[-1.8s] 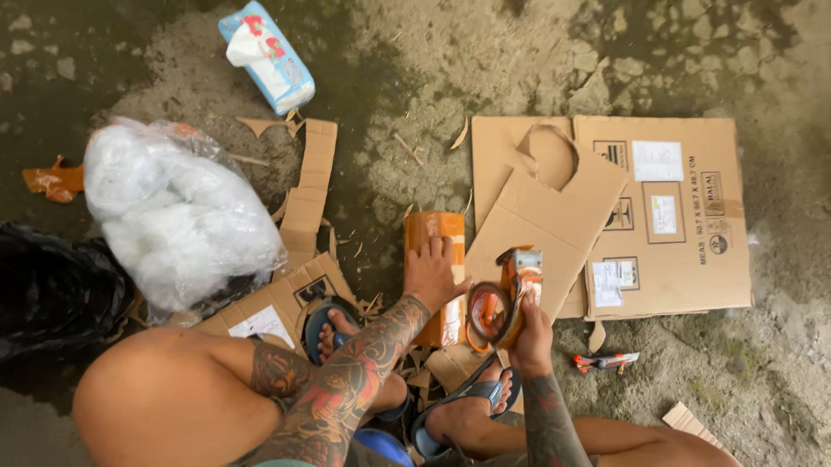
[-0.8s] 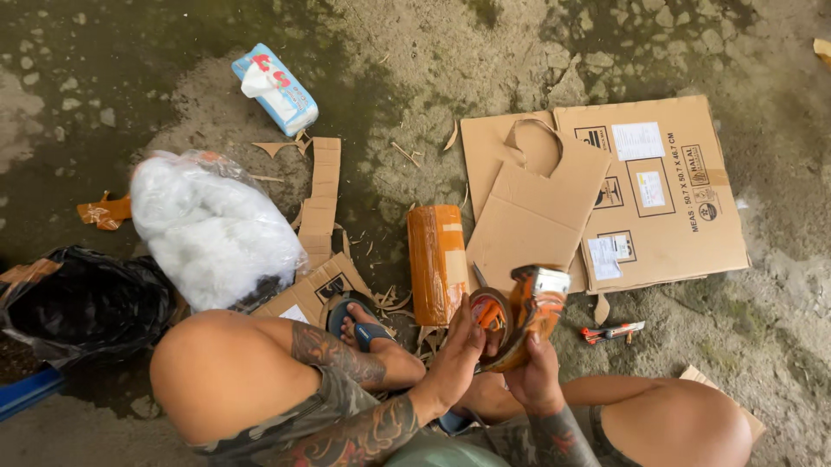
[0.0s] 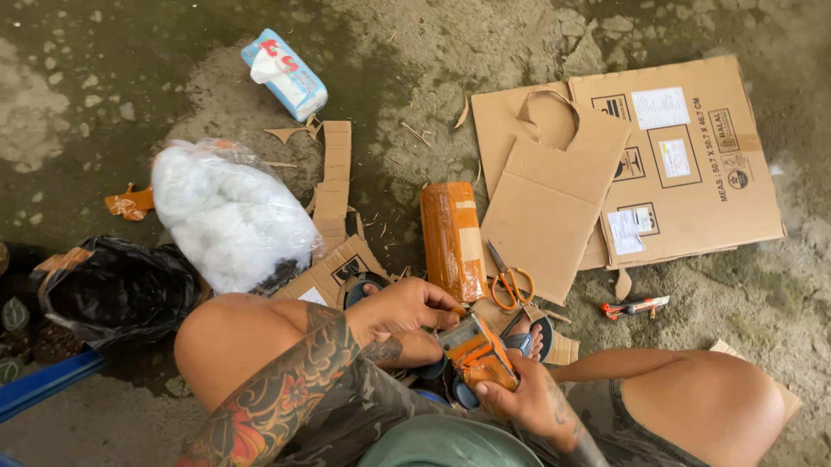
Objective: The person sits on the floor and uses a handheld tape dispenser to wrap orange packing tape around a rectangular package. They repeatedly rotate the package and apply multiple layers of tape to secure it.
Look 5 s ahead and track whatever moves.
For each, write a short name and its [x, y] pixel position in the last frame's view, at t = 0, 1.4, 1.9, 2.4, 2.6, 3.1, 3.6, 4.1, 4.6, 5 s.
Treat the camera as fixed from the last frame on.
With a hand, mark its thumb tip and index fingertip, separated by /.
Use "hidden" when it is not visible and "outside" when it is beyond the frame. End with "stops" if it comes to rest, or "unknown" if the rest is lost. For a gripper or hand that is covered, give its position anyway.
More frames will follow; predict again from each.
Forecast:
orange handheld tape dispenser: [478, 358] [482, 289] [470, 287] [465, 287] [464, 286] [477, 344] [492, 353] [527, 340] [528, 379] [552, 273]
left hand: [456, 321]/[463, 316] [461, 201]/[457, 191] [458, 200]/[448, 197] [451, 207]/[446, 163] [465, 223]/[461, 194] [474, 244]/[464, 194] [485, 246]/[480, 195] [499, 297]/[499, 260] [508, 321]/[505, 266] [476, 231]/[411, 220]
right hand: [480, 387]/[490, 364] [488, 286]/[489, 316] [472, 275]/[475, 302] [467, 276]/[473, 307] [465, 274]/[471, 305] [484, 331]/[470, 353] [491, 332]/[484, 355] [495, 303]/[495, 318] [488, 359]/[500, 378] [579, 270]/[561, 276]

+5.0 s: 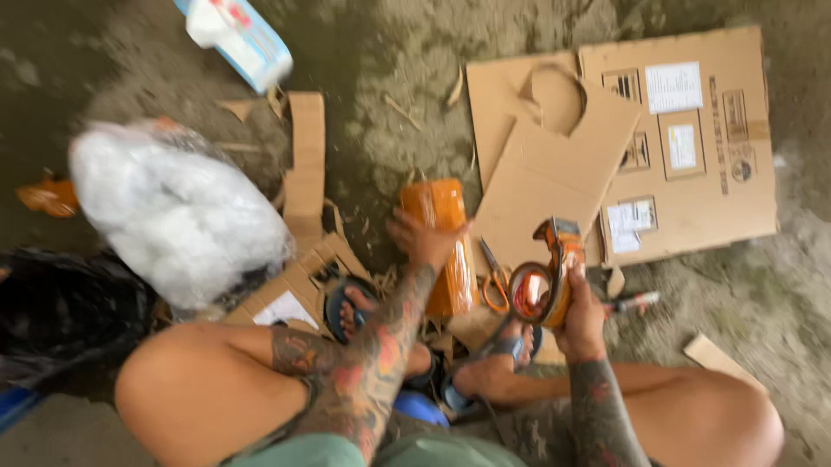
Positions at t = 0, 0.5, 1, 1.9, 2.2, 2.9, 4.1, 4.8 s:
orange tape-wrapped package: [439, 248] [448, 245] [457, 244] stops
orange handheld tape dispenser: [547, 275] [519, 286] [530, 294] [548, 368] [520, 370] [498, 278] [480, 268] [489, 291]
left hand: [466, 223]/[394, 208] [453, 236]/[407, 213] [518, 237]/[515, 234] [491, 400]/[512, 391] [462, 355]/[473, 355] [476, 185]/[462, 177] [454, 177]/[452, 153] [481, 222]/[471, 182]
right hand: [576, 274]/[556, 279] [548, 283]/[527, 295] [539, 309]/[533, 295] [550, 391]/[561, 362] [512, 414]/[531, 370] [506, 271]/[495, 286] [483, 256]/[485, 283] [495, 273]/[490, 290]

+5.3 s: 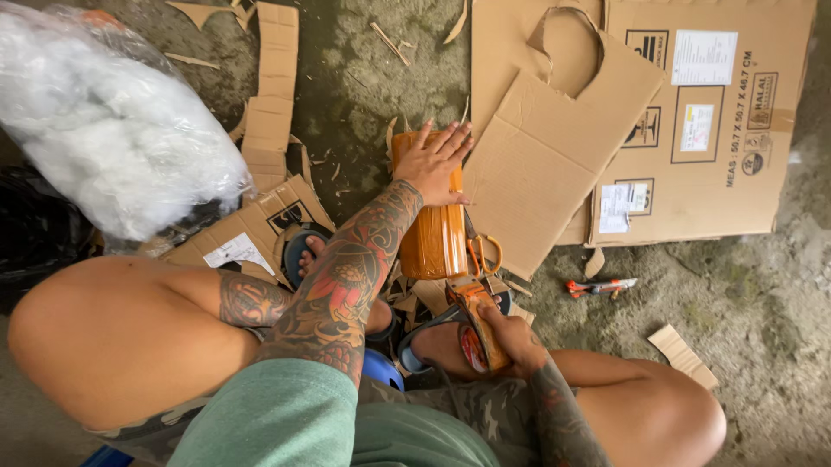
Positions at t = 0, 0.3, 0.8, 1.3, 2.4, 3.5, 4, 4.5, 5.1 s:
orange tape-wrapped package: [430, 206] [430, 206] [430, 206] [438, 206] [436, 220] stops
orange handheld tape dispenser: [478, 327] [478, 322] [501, 309] [516, 280] [495, 251] [504, 238] [474, 266] [468, 287] [459, 286]
left hand: [468, 207]/[470, 140] [462, 199]/[478, 144] [473, 264]/[480, 225] [463, 168]/[443, 126] [434, 207]/[389, 174] [505, 170]/[483, 192] [458, 139]/[443, 140] [451, 160]/[438, 156] [484, 172]/[481, 123]
right hand: [484, 306]/[479, 330] [481, 300]/[478, 321] [464, 267]/[473, 281] [529, 274]/[515, 287] [513, 252]/[496, 260] [516, 252]/[511, 240] [478, 263]/[476, 286] [470, 282]/[471, 297] [463, 278]/[465, 296]

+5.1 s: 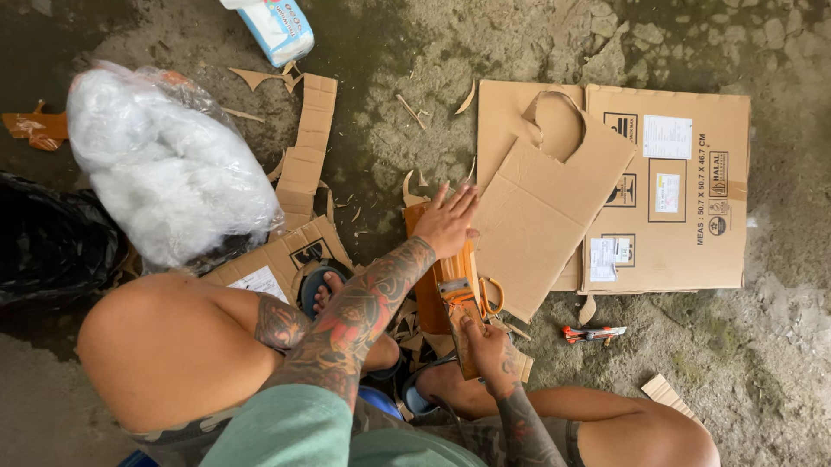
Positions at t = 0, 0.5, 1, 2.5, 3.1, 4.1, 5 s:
orange handheld tape dispenser: [462, 327] [473, 369] [488, 382] [509, 341] [600, 297] [526, 277] [509, 327]
left hand: [487, 223]/[485, 181] [487, 245]/[480, 201] [488, 251]/[490, 203] [494, 316]/[505, 280] [485, 317]/[477, 254] [453, 256]/[419, 224] [489, 264]/[485, 253]
right hand: [467, 319]/[467, 337] [479, 359]/[486, 382] [489, 357]/[505, 387] [483, 345]/[516, 356] [640, 301]/[623, 293] [546, 278]/[527, 282] [516, 345]/[510, 329]

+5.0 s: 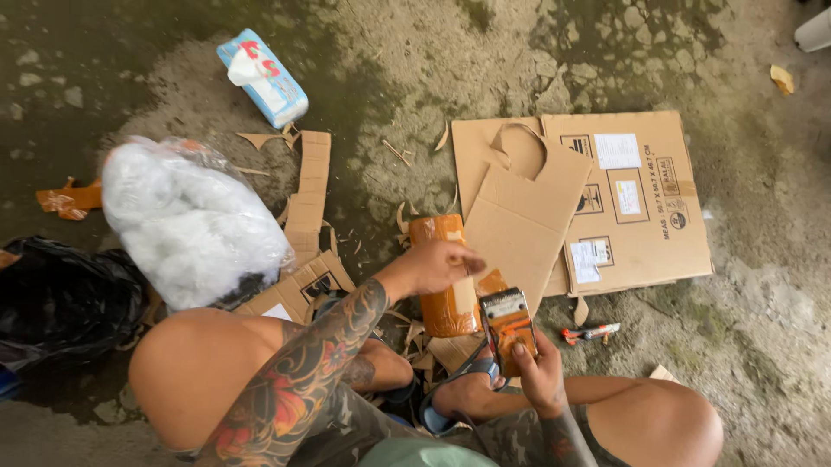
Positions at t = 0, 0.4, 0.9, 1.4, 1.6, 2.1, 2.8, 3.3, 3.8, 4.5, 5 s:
orange handheld tape dispenser: [508, 330] [469, 345] [461, 329] [459, 316] [456, 317] [473, 366] [492, 395] [514, 385] [525, 355] [540, 313] [512, 320]
left hand: [480, 269]/[475, 263] [459, 303]/[451, 301] [453, 238]/[446, 235] [456, 234]/[448, 195] [454, 225]/[445, 188] [479, 252]/[468, 215] [487, 264]/[475, 220] [485, 321]/[484, 285] [483, 319]/[487, 284] [467, 263]/[397, 248] [456, 258]/[399, 239]
right hand: [516, 344]/[509, 332] [474, 358]/[481, 349] [463, 325]/[471, 343] [461, 307]/[466, 328] [456, 305]/[464, 320] [468, 346]/[490, 348] [490, 365]/[505, 395] [481, 357]/[492, 364] [456, 368]/[472, 364] [564, 313]/[549, 316] [534, 318]/[517, 327]

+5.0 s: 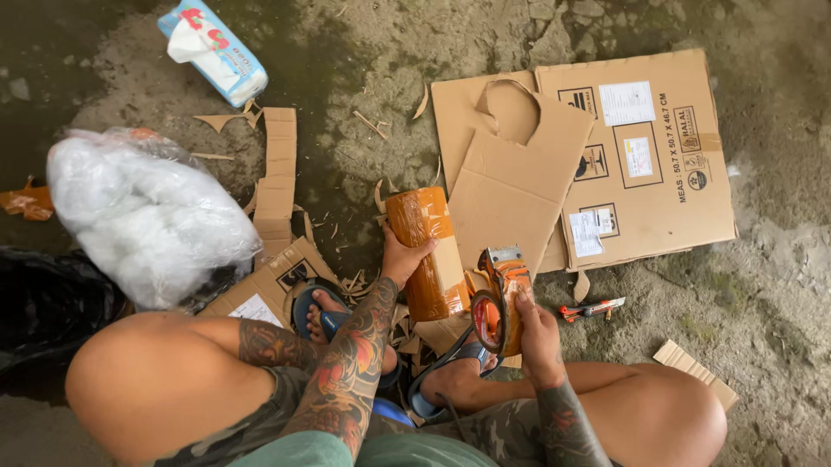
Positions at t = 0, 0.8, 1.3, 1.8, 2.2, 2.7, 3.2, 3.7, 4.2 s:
orange handheld tape dispenser: [501, 301] [487, 312] [493, 303] [464, 283] [455, 312] [451, 312] [444, 311] [457, 347] [480, 386]
left hand: [439, 237]/[381, 218] [467, 264]/[465, 258] [473, 254]/[469, 248] [443, 181]/[437, 181] [425, 189]/[423, 196] [433, 199]/[427, 197] [451, 196]/[436, 159] [463, 210]/[441, 166] [467, 213]/[450, 171]
right hand: [525, 298]/[507, 308] [495, 326]/[495, 315] [500, 317]/[500, 311] [462, 280]/[479, 307] [454, 307]/[461, 325] [448, 305]/[459, 326] [442, 303]/[451, 320] [454, 338]/[469, 353] [478, 361]/[497, 390]

